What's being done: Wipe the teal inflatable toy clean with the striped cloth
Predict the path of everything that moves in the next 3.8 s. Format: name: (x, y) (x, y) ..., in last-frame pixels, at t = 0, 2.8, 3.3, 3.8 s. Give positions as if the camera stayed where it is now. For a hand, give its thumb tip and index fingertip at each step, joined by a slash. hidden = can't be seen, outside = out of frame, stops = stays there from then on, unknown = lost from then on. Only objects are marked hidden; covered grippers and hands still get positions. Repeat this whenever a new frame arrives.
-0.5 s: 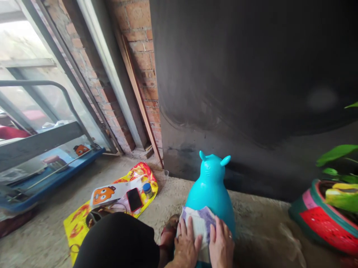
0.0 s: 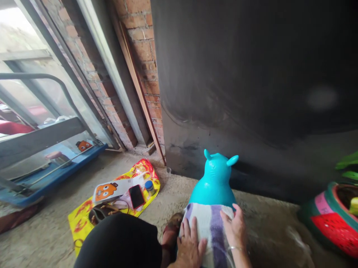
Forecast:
white and purple striped cloth: (209, 232) hidden (211, 208) (210, 222)

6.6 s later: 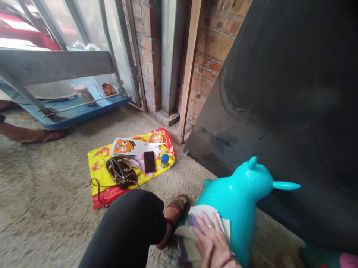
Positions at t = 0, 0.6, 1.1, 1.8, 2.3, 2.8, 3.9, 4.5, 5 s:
white and purple striped cloth: (201, 234) (218, 199) (247, 177) (241, 181) (243, 185) (226, 222) (247, 251) (249, 264) (242, 264)
right hand: (198, 242)/(191, 231) (220, 196)/(222, 186) (245, 167)/(253, 163) (255, 176)/(272, 183) (264, 185)/(266, 179) (246, 236)/(247, 226) outside outside outside

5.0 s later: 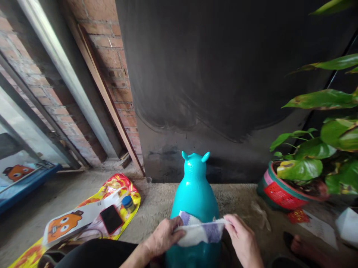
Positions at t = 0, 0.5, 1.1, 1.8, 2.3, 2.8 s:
white and purple striped cloth: (199, 231) (198, 187) (192, 215) (194, 206) (193, 222) (194, 223)
left hand: (183, 232)/(180, 232) (181, 196)/(179, 196) (191, 229)/(181, 209) (196, 222)/(186, 201) (196, 246)/(185, 217) (195, 245)/(185, 218)
right hand: (227, 221)/(223, 219) (224, 194)/(221, 194) (199, 208)/(200, 197) unknown

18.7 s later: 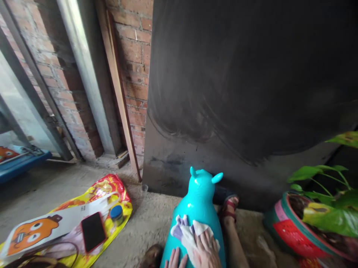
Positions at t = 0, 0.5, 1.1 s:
white and purple striped cloth: (191, 237) (193, 242) (201, 256)
left hand: (204, 224)/(202, 215) outside/(183, 253) (200, 263)/(199, 235)
right hand: (196, 250)/(191, 235) (210, 227)/(208, 222) (219, 262)/(213, 267)

